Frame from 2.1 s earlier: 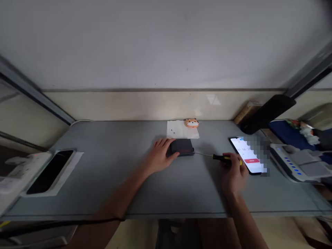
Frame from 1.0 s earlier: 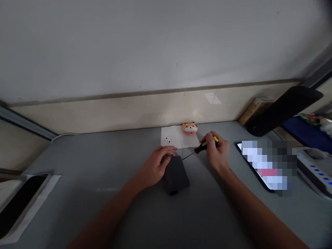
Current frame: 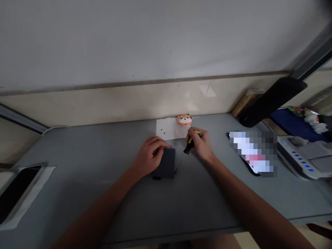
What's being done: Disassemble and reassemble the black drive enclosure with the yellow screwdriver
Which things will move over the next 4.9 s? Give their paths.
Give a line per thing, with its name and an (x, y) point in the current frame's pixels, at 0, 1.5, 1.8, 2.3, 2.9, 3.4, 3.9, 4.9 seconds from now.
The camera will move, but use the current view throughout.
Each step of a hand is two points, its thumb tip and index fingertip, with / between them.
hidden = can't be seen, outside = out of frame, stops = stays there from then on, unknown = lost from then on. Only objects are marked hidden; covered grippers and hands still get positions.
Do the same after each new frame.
yellow and black screwdriver: (189, 147) (200, 131) (199, 131) (209, 132) (205, 141) (188, 148) (208, 138) (195, 144)
black enclosure lid with red lettering: (164, 163) (163, 163) (166, 164) (173, 160) (181, 152) (181, 152) (204, 149) (201, 147)
black enclosure base tray: (163, 167) (162, 167) (164, 168) (172, 164) (179, 155) stops
left hand: (161, 145)/(167, 151) (158, 131)/(159, 132) (166, 172)/(173, 150) (167, 170)/(171, 151) (177, 162)/(173, 146) (176, 168)/(176, 142) (174, 163)/(175, 145) (165, 152)/(168, 154)
right hand: (188, 131)/(187, 142) (210, 117)/(204, 125) (208, 117)/(201, 126) (220, 116)/(212, 127) (208, 124)/(209, 138) (190, 135)/(192, 149) (212, 122)/(210, 135) (198, 127)/(196, 140)

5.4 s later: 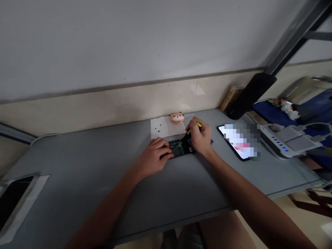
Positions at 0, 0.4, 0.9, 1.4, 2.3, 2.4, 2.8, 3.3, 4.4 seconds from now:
yellow and black screwdriver: (188, 136) (196, 125) (200, 123) (206, 122) (205, 122) (205, 122) (198, 127) (194, 129) (192, 128)
black enclosure base tray: (175, 149) (172, 151) (172, 151) (177, 148) (169, 148) (169, 148) (169, 149) (165, 146) (164, 148)
green circuit board: (180, 147) (180, 147) (180, 147) (184, 145) (187, 174) (186, 173) (178, 169) stops
left hand: (173, 152)/(172, 156) (167, 135)/(165, 137) (174, 130)/(177, 129) (183, 152)/(182, 136) (196, 187)/(194, 165) (196, 187)/(193, 161) (158, 143)/(159, 145) (159, 142)/(161, 142) (156, 140)/(151, 150)
right hand: (191, 121)/(188, 132) (205, 113)/(200, 120) (209, 113)/(203, 118) (217, 111)/(210, 117) (217, 115)/(211, 117) (216, 115)/(211, 117) (209, 116)/(204, 121) (206, 116)/(200, 123) (202, 111)/(196, 125)

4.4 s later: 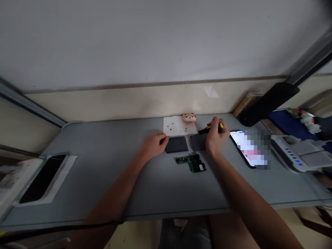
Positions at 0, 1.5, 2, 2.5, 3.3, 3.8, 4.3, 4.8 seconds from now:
yellow and black screwdriver: (204, 130) hidden hidden (236, 204) (200, 148) (193, 143) (193, 145) (208, 121)
green circuit board: (193, 163) (193, 163) (193, 163) (193, 163) (184, 145) (179, 143) (179, 144) (183, 146)
left hand: (168, 137)/(163, 145) (167, 138)/(167, 142) (167, 138)/(167, 142) (167, 138)/(167, 143) (158, 140)/(161, 143) (159, 143)/(162, 145) (160, 142)/(167, 139) (186, 153)/(186, 138)

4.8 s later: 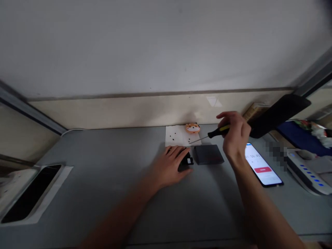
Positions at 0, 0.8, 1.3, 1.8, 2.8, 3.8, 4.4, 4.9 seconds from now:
yellow and black screwdriver: (215, 133) (204, 137) (208, 136) (211, 137) (207, 142) (201, 143) stops
left hand: (191, 167)/(191, 150) (188, 161)/(187, 148) (189, 164)/(189, 151) (188, 162)/(186, 152) (179, 151)/(180, 153) (184, 164)/(187, 149) (185, 164)/(184, 158) (185, 166)/(185, 157)
right hand: (231, 113)/(216, 122) (210, 123)/(207, 135) (217, 122)/(211, 134) (225, 121)/(215, 134) (217, 123)/(209, 137) (199, 132)/(200, 138) (201, 131)/(201, 138) (202, 130)/(202, 137)

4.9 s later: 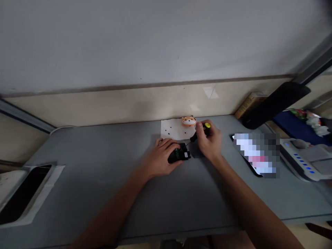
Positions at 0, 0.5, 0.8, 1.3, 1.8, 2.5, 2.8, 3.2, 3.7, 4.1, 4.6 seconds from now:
right hand: (196, 123)/(197, 131) (195, 123)/(196, 132) (187, 128)/(191, 134) (195, 124)/(196, 131) (196, 126)/(197, 134) (197, 126)/(198, 134) (196, 127)/(196, 135) (200, 122)/(190, 129) (208, 115)/(192, 122) (206, 117)/(196, 127) (205, 117)/(196, 126)

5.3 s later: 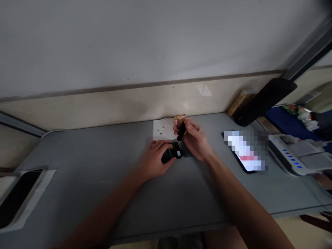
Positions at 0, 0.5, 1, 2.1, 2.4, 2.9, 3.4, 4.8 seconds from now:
left hand: (172, 156)/(173, 151) (173, 157)/(174, 152) (174, 157)/(174, 151) (173, 157)/(175, 152) (173, 157)/(176, 151) (173, 157)/(173, 152) (173, 157)/(175, 151) (163, 144)/(165, 143)
right hand: (186, 120)/(183, 125) (188, 116)/(184, 123) (184, 119)/(186, 126) (182, 122)/(187, 127) (190, 113)/(184, 123) (190, 113)/(185, 124) (188, 116)/(183, 123) (189, 114)/(188, 129)

